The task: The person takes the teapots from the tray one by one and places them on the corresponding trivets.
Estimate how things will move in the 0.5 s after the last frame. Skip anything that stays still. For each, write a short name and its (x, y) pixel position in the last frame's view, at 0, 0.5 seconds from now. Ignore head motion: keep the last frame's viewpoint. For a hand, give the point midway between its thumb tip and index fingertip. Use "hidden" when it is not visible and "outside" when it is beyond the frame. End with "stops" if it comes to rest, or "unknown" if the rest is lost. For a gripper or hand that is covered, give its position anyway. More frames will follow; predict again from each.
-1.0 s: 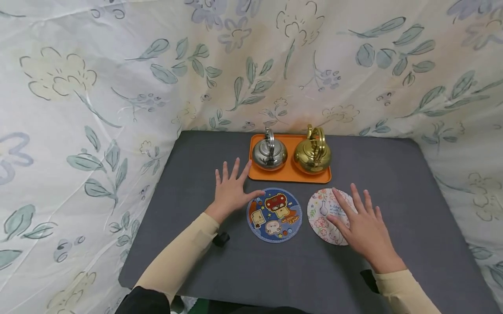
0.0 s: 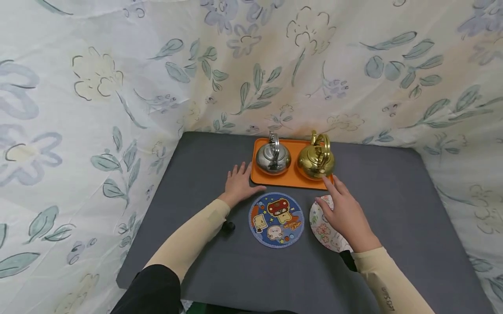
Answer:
right hand: (323, 189) (317, 179)

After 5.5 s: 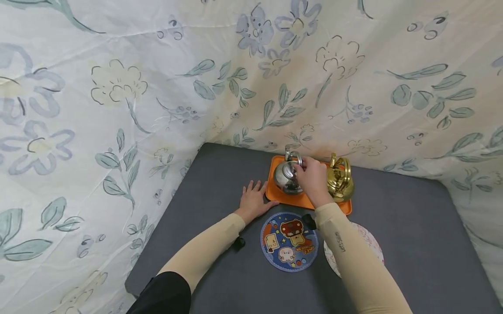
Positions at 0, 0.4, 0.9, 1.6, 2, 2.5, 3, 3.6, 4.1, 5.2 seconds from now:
silver teapot: (288, 176) (289, 178) (290, 180) (289, 191) (290, 198) (294, 199) (293, 210) (295, 222) (293, 228) (290, 235)
right hand: (298, 162) (300, 163) (301, 164) (302, 177) (304, 185) (309, 187) (308, 199) (309, 214) (306, 221) (301, 227)

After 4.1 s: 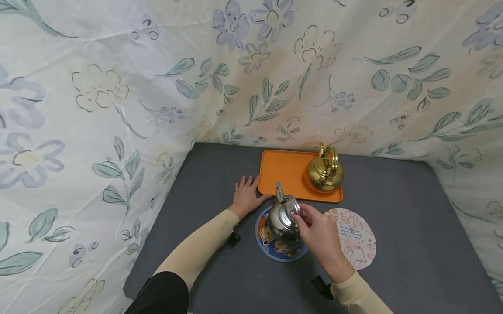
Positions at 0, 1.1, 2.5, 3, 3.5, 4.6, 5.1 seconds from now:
right hand: (297, 212) (292, 218) (311, 193) (321, 178) (332, 163) (334, 156) (331, 161)

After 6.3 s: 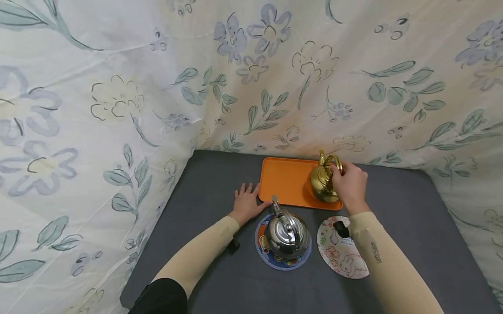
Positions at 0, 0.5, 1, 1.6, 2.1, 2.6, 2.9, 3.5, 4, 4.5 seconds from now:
gold teapot: (325, 183) (326, 192) (327, 200) (329, 207) (332, 210) (338, 219) (339, 224) (340, 236) (339, 243) hidden
right hand: (336, 164) (340, 173) (341, 183) (345, 192) (350, 196) (357, 207) (359, 213) (361, 225) (360, 231) unknown

